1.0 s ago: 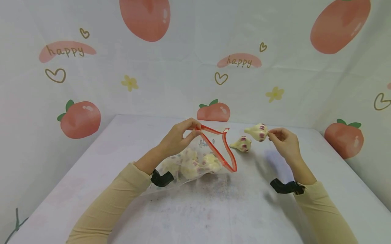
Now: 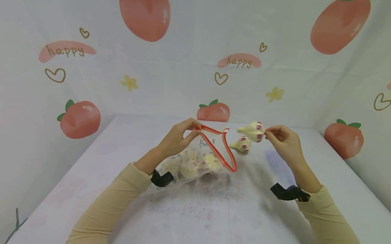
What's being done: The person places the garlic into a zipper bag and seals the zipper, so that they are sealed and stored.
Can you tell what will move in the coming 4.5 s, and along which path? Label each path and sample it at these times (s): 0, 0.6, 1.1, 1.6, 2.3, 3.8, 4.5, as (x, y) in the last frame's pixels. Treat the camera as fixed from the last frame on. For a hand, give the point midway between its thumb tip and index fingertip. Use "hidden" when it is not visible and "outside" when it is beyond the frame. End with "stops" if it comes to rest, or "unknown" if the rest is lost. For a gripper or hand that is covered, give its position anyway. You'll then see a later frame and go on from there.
white garlic bulb with purple streaks: (254, 131) (249, 134) (242, 139) (233, 141) (222, 145) (213, 148) (204, 147)
right hand: (265, 132) (261, 134) (254, 138) (244, 141) (232, 146) (220, 152) (215, 149)

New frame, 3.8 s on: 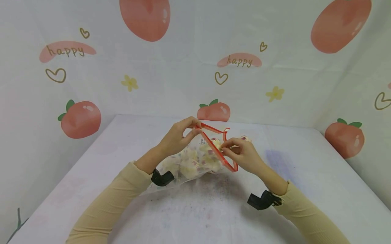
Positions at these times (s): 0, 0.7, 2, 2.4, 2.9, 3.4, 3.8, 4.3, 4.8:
white garlic bulb with purple streaks: (213, 148) (203, 147) stops
right hand: (220, 151) (216, 148) (235, 145) (237, 144) (242, 142) (247, 141) (251, 139) (248, 141) (245, 141)

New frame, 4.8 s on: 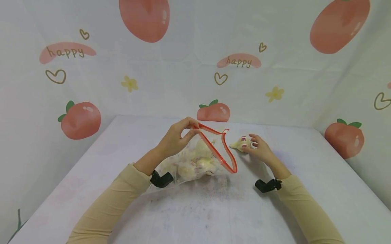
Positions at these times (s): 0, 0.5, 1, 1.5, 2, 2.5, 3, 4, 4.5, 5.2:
white garlic bulb with purple streaks: (243, 144) (244, 144) (244, 144) (245, 143) (247, 142) (248, 140) (248, 139) (249, 136) stops
right hand: (245, 142) (243, 142) (242, 143) (243, 142) (246, 141) (247, 140) (248, 138) (250, 136) stops

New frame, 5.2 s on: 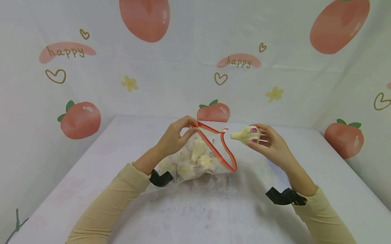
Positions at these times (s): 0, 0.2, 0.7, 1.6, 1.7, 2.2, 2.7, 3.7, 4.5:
clear zipper bag with red seal: (195, 159) (195, 159) (194, 156) (195, 151) (195, 151) (195, 152) (196, 153) (197, 156) (200, 160)
white garlic bulb with purple streaks: (199, 147) (199, 147) (198, 145) (195, 148) (195, 148) (194, 149) (194, 150) (191, 151) hidden
white garlic bulb with purple streaks: (249, 135) (249, 135) (242, 137) (230, 136) (229, 136) (226, 136) (223, 136) (216, 159) (218, 164)
left hand: (196, 130) (196, 129) (194, 124) (195, 118) (195, 118) (196, 119) (198, 121) (198, 123) (205, 131)
right hand: (250, 135) (248, 135) (242, 138) (230, 138) (229, 137) (227, 137) (224, 137) (227, 137) (228, 138)

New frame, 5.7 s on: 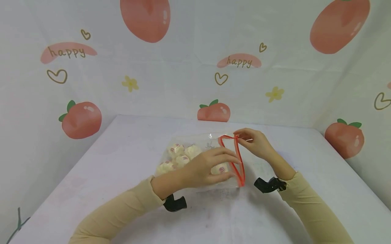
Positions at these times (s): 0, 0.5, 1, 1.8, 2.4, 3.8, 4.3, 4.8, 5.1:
clear zipper bag with red seal: (202, 159) (201, 162) (201, 163) (199, 164) (198, 164) (196, 153) stops
white garlic bulb with purple streaks: (220, 169) hidden hidden (214, 171) (212, 171) (199, 163) stops
left hand: (235, 171) (241, 191) (232, 190) (218, 197) (213, 200) (189, 188) stops
right hand: (236, 138) (237, 139) (239, 139) (243, 140) (242, 142) (240, 150) (240, 151) (238, 150) (236, 151)

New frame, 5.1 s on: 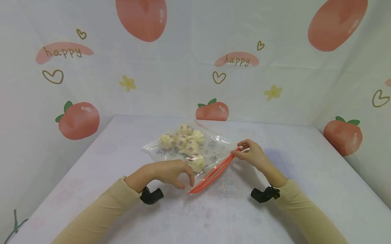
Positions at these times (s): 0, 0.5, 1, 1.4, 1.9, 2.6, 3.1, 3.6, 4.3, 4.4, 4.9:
left hand: (186, 189) (199, 174) (222, 144) (232, 138) (237, 137) (235, 141) (235, 141) (235, 140) (235, 138) stops

